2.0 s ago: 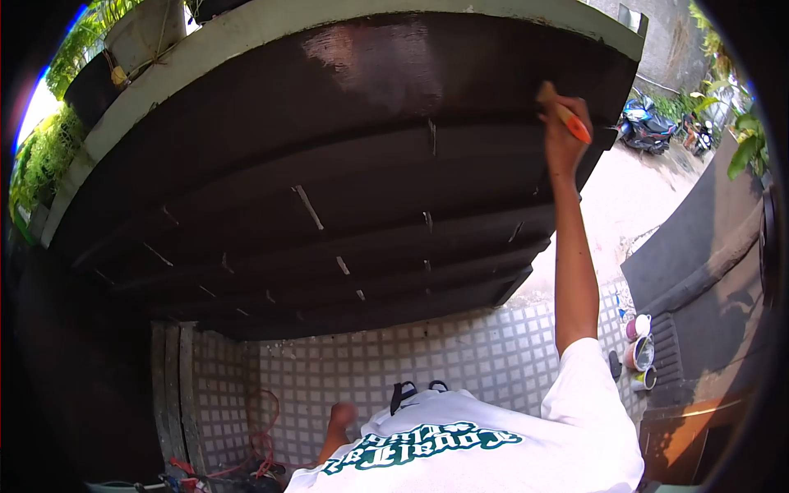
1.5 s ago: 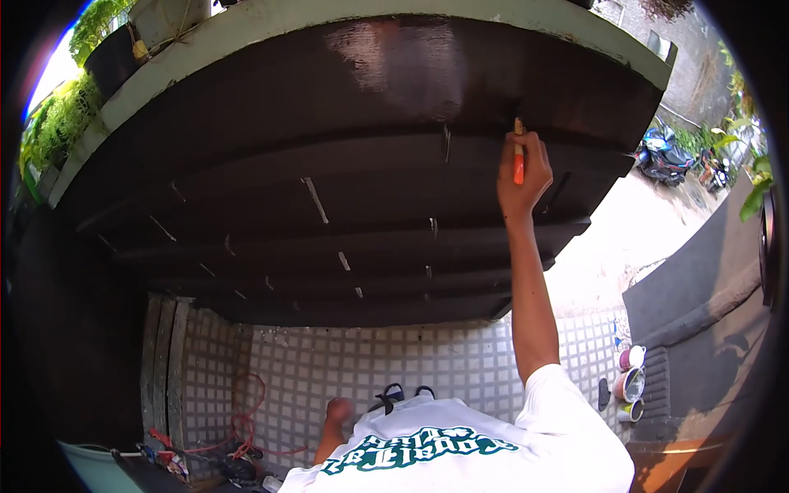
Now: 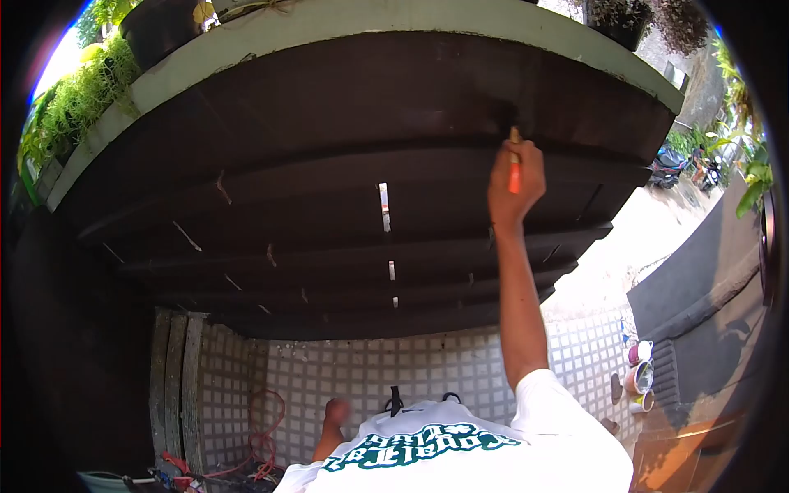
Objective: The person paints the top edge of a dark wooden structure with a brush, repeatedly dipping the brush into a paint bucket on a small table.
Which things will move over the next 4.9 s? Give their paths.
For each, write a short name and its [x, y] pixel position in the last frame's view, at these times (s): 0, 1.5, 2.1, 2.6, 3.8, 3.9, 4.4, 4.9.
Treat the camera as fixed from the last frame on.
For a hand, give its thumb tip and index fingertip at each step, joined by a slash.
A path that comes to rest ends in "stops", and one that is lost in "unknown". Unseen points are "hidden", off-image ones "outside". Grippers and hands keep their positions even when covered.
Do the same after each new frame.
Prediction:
paintbrush with orange-tipped wooden handle: [514, 150] [492, 103] [493, 100] [325, 83] [431, 89] [480, 96] [516, 104] [324, 86]
left hand: [345, 400]/[347, 400] [330, 403]/[332, 403] [324, 405]/[326, 406] [331, 414]/[333, 415] [350, 423]/[351, 422] [351, 423]/[352, 422] [349, 417]/[350, 418] [318, 422]/[321, 421]
right hand: [505, 148]/[507, 144] [486, 105]/[489, 99] [483, 96]/[487, 99] [314, 85]/[323, 86] [422, 85]/[427, 91] [473, 91]/[477, 98] [510, 99]/[513, 97] [316, 86]/[324, 88]

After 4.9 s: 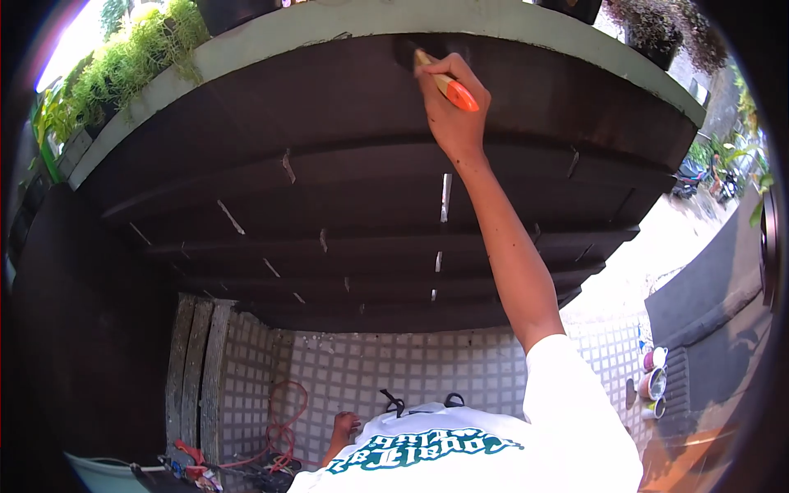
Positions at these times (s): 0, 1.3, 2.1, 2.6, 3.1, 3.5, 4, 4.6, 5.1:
paintbrush with orange-tipped wooden handle: [436, 74] [609, 135] [645, 203] [572, 395] [542, 454] outside outside outside outside
left hand: [354, 413]/[356, 412] [347, 404]/[349, 405] [389, 397]/[390, 399] [411, 372]/[409, 374] [460, 352]/[459, 355] [408, 376]/[404, 377] [454, 413]/[452, 415] [378, 437]/[374, 438] [355, 445]/[354, 447]
right hand: [429, 73]/[437, 75] [603, 131]/[604, 131] [643, 193]/[644, 197] [575, 393]/[573, 395] [549, 463]/[545, 460] outside outside outside outside

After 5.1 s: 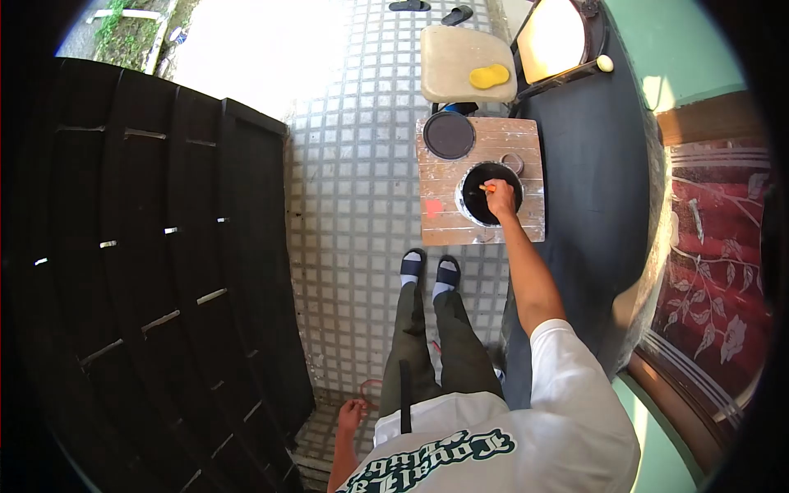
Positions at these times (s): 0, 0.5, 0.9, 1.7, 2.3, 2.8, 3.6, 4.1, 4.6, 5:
paintbrush with orange-tipped wooden handle: [485, 189] [490, 188] [518, 207] [529, 209] [143, 250] [64, 406] [65, 413] hidden [120, 479] [94, 449]
left hand: [359, 403]/[364, 402] [359, 392]/[363, 391] [353, 374]/[356, 373] [346, 385]/[350, 383] [319, 387]/[323, 383] [327, 413]/[331, 409] [318, 410]/[322, 407] [331, 416]/[333, 411] [327, 429]/[329, 425] [332, 435]/[334, 431]
right hand: [487, 189]/[486, 182] [492, 188]/[493, 181] [531, 204]/[528, 205] [547, 209]/[528, 207] [148, 245]/[143, 245] [62, 409]/[60, 401] [69, 416]/[66, 417] unknown

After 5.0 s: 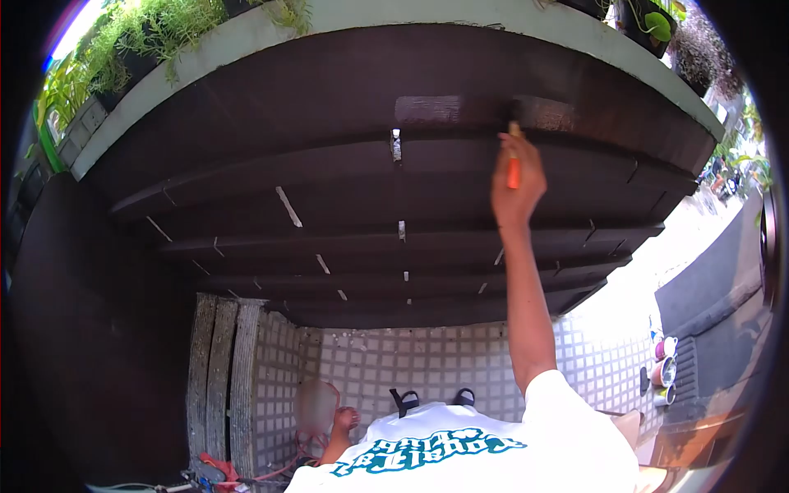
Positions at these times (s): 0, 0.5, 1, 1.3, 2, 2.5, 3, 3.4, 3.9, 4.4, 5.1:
paintbrush with orange-tipped wooden handle: [514, 144] [547, 126] [462, 112] [605, 126] [588, 84] [525, 78] [577, 94] [463, 80] [431, 55] [559, 74] [564, 79]
left hand: [353, 408]/[355, 408] [351, 399]/[353, 399] [362, 400]/[364, 400] [375, 399]/[376, 399] [397, 403]/[398, 403] [394, 405]/[395, 404] [367, 401]/[368, 401] [353, 396]/[358, 397] stops
right hand: [509, 148]/[506, 136] [545, 129]/[540, 120] [464, 120]/[458, 110] [603, 125]/[600, 119] [583, 83]/[580, 75] [523, 75]/[520, 68] [572, 92]/[570, 86] [462, 81]/[455, 79] [424, 56]/[422, 48] [549, 70]/[548, 64] [557, 77]/[554, 71]

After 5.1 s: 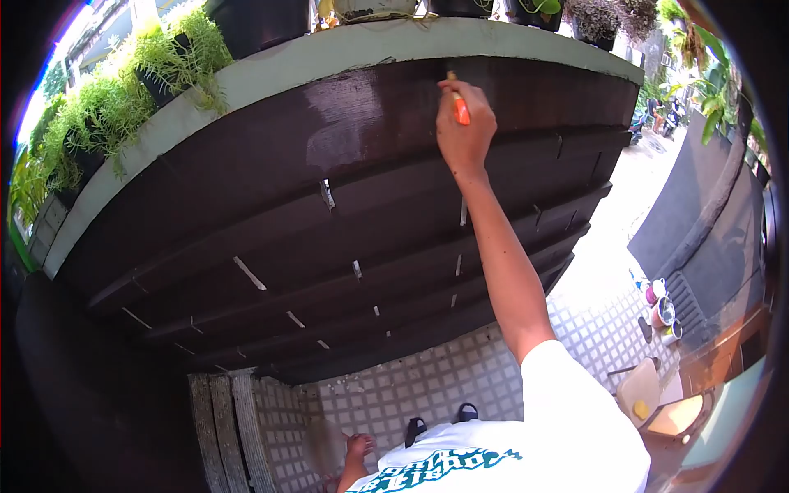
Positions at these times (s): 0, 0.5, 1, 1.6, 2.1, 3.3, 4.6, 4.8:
paintbrush with orange-tipped wooden handle: [455, 90] [341, 105] [370, 100] [397, 117] [396, 129] [469, 154] [582, 134] [551, 139]
left hand: [365, 435]/[368, 434] [371, 438]/[374, 437] [365, 437]/[366, 437] [364, 443]/[366, 442] [364, 445]/[367, 444] [376, 431]/[378, 432] [444, 435]/[441, 433] [432, 426]/[434, 427]
right hand: [448, 90]/[444, 86] [338, 107]/[334, 101] [364, 102]/[360, 96] [391, 120]/[385, 113] [392, 131]/[387, 126] [463, 156]/[462, 149] [581, 133]/[578, 129] [549, 140]/[545, 136]

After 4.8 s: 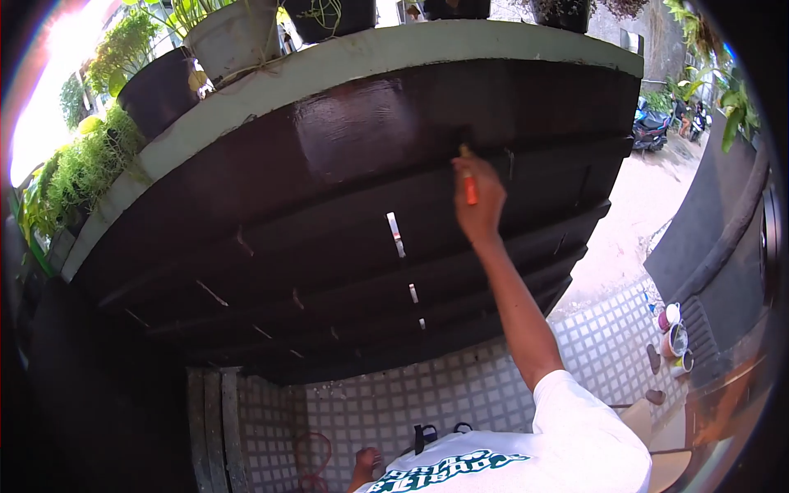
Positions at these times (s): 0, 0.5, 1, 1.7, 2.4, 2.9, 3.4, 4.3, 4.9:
paintbrush with orange-tipped wooden handle: [467, 165] [471, 168] [529, 347] [538, 287] [565, 149] [460, 173] [364, 182] [215, 211] [355, 140]
left hand: [374, 447]/[378, 447] [369, 436]/[372, 436] [377, 445]/[374, 444] [411, 449]/[404, 447] [433, 449]/[427, 451] [424, 461]/[418, 461] [380, 462]/[379, 460] [351, 461]/[347, 460] [356, 475]/[357, 476]
right hand: [462, 168]/[460, 162] [468, 165]/[465, 161] [540, 345]/[534, 337] [549, 285]/[539, 275] [562, 153]/[560, 145] [460, 179]/[453, 175] [363, 191]/[356, 184] [214, 218]/[210, 212] [349, 143]/[345, 136]

